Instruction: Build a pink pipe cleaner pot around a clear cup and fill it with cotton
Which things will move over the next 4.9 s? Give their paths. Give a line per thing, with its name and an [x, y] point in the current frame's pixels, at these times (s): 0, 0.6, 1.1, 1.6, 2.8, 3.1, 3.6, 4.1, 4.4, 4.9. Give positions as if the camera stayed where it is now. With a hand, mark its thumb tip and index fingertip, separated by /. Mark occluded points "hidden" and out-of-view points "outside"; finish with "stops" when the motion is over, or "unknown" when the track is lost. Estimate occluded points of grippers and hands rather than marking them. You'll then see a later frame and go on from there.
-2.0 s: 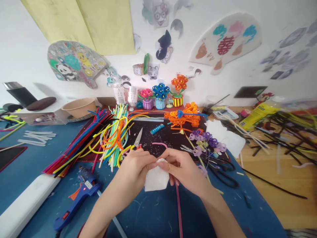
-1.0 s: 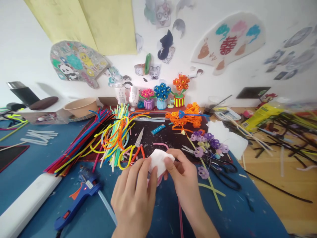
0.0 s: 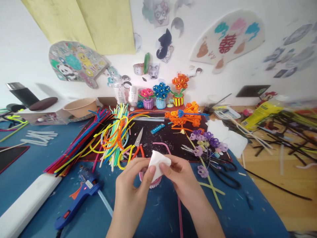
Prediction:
white folded cotton pad: [158, 164] [160, 171] [160, 176] [159, 164] [159, 163] [159, 165] [159, 168] [162, 185] [160, 177] [160, 181]
left hand: [154, 167]/[157, 166] [155, 166]/[155, 162] [156, 163]/[158, 166] [149, 164]/[147, 156] [151, 166]/[151, 158] [154, 167]/[151, 159] [154, 165]/[153, 163] [160, 180]/[152, 179] [153, 172]/[151, 170] [155, 177]/[153, 177]
right hand: [159, 164]/[154, 160] [159, 166]/[156, 167] [157, 167]/[157, 161] [163, 159]/[163, 159] [163, 161]/[165, 157] [164, 162]/[165, 157] [164, 164]/[163, 160] [165, 183]/[161, 178] [164, 174]/[162, 169] [161, 170]/[163, 165]

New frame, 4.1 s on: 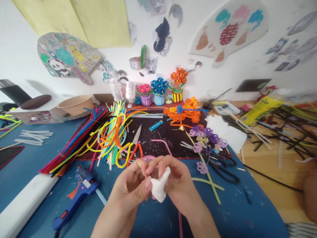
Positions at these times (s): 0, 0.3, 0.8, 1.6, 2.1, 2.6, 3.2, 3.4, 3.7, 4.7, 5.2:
white folded cotton pad: [159, 186] [158, 176] [158, 181] [155, 174] [160, 163] [159, 162] [162, 160] [162, 160] [161, 162] [155, 160] [154, 163]
left hand: [158, 180]/[150, 179] [151, 171]/[148, 169] [153, 176]/[151, 177] [148, 164]/[143, 156] [150, 175]/[151, 166] [156, 173]/[150, 162] [153, 171]/[149, 161] [151, 173]/[150, 164] [153, 172]/[151, 166] [152, 172]/[149, 168] [153, 172]/[150, 176]
right hand: [163, 184]/[159, 178] [162, 173]/[160, 169] [159, 170]/[161, 164] [159, 170]/[162, 162] [166, 162]/[170, 160] [164, 164]/[169, 161] [166, 161]/[172, 159] [169, 163]/[175, 163] [166, 166]/[173, 166] [159, 161]/[157, 168] [157, 163]/[158, 153]

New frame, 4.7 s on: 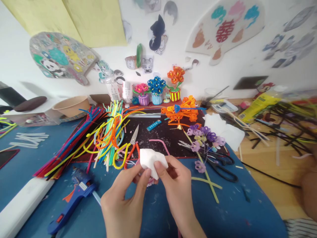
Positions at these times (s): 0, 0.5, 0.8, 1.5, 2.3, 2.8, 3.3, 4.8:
white folded cotton pad: [152, 161] [150, 164] [150, 166] [152, 164] [157, 169] [156, 169] [148, 176] [149, 170]
left hand: [148, 173]/[146, 170] [149, 173]/[146, 177] [149, 172]/[147, 178] [141, 172]/[140, 164] [150, 169]/[152, 163] [150, 174]/[148, 167] [144, 173]/[143, 177] [140, 178]/[149, 167]
right hand: [155, 162]/[154, 169] [153, 164]/[155, 154] [152, 164]/[150, 162] [154, 162]/[153, 162] [152, 165]/[150, 159] [153, 165]/[154, 166] [147, 170]/[146, 172] [152, 165]/[145, 152]

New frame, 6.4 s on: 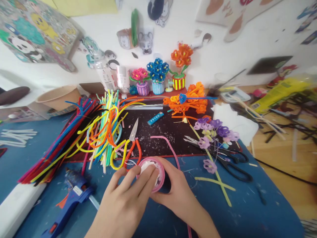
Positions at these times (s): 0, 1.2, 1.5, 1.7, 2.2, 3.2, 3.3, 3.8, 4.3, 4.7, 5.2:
white folded cotton pad: [151, 173] [153, 175] [153, 174] [154, 174] [153, 173] [153, 175] [153, 173] [146, 158] [151, 159] [149, 162] [153, 167]
pink pipe cleaner pot: [151, 175] [152, 177] [152, 177] [152, 177] [152, 176] [153, 177] [153, 175] [151, 163] [153, 164] [152, 168] [153, 174]
left hand: [148, 185]/[159, 173] [141, 193]/[153, 179] [138, 192]/[155, 178] [139, 190]/[156, 178] [136, 188]/[153, 179] [131, 184]/[151, 177] [135, 185]/[154, 179] [150, 161]/[147, 138] [158, 160]/[152, 139] [160, 162]/[152, 142] [160, 169]/[156, 148]
right hand: [147, 191]/[147, 163] [146, 191]/[152, 162] [147, 191]/[152, 161] [146, 190]/[152, 162] [146, 191]/[152, 161] [149, 192]/[151, 159] [149, 193]/[153, 155] [160, 176]/[143, 146] [163, 170]/[142, 149] [163, 174]/[142, 153] [161, 185]/[143, 157]

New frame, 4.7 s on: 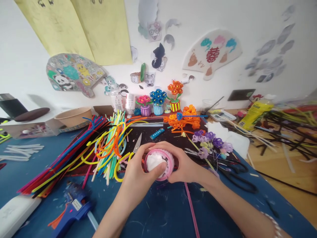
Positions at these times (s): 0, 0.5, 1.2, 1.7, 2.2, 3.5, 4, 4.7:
white folded cotton pad: [156, 164] [159, 168] [160, 170] [161, 165] [161, 163] [161, 154] [159, 158] [159, 157]
pink pipe cleaner pot: [159, 165] [160, 170] [160, 171] [161, 169] [163, 164] [163, 162] [162, 164] [161, 164]
left hand: [165, 162]/[157, 146] [166, 168]/[161, 152] [164, 161]/[163, 155] [163, 165]/[161, 155] [169, 167]/[159, 157] [165, 166]/[154, 144] [165, 170]/[164, 148] [163, 170]/[158, 147]
right hand: [168, 177]/[150, 151] [167, 186]/[150, 156] [167, 188]/[151, 158] [171, 184]/[158, 149] [169, 147]/[159, 152] [164, 148]/[149, 159] [164, 150]/[153, 162] [164, 150]/[151, 171]

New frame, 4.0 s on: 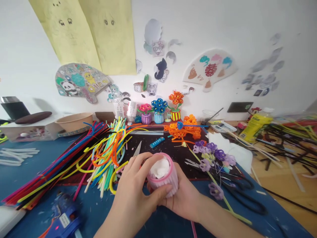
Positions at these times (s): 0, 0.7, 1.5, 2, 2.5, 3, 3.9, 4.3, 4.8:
white folded cotton pad: [160, 168] [159, 167] [159, 171] [160, 174] [160, 178] [162, 182] [166, 174] [159, 185] [157, 187]
pink pipe cleaner pot: [162, 175] [162, 175] [160, 177] [162, 179] [162, 181] [164, 185] [168, 175] [162, 185] [160, 188]
left hand: [166, 181]/[165, 157] [163, 182]/[159, 155] [146, 189]/[163, 165] [145, 188]/[164, 166] [145, 190]/[166, 168] [145, 191]/[168, 172] [140, 179]/[159, 167] [147, 177]/[154, 168] [145, 168]/[146, 176]
right hand: [165, 159]/[152, 172] [165, 160]/[150, 183] [156, 199]/[152, 161] [154, 207]/[153, 164] [155, 213]/[155, 163] [154, 220]/[155, 165] [161, 188]/[165, 158] [153, 195]/[158, 164] [157, 205]/[154, 170]

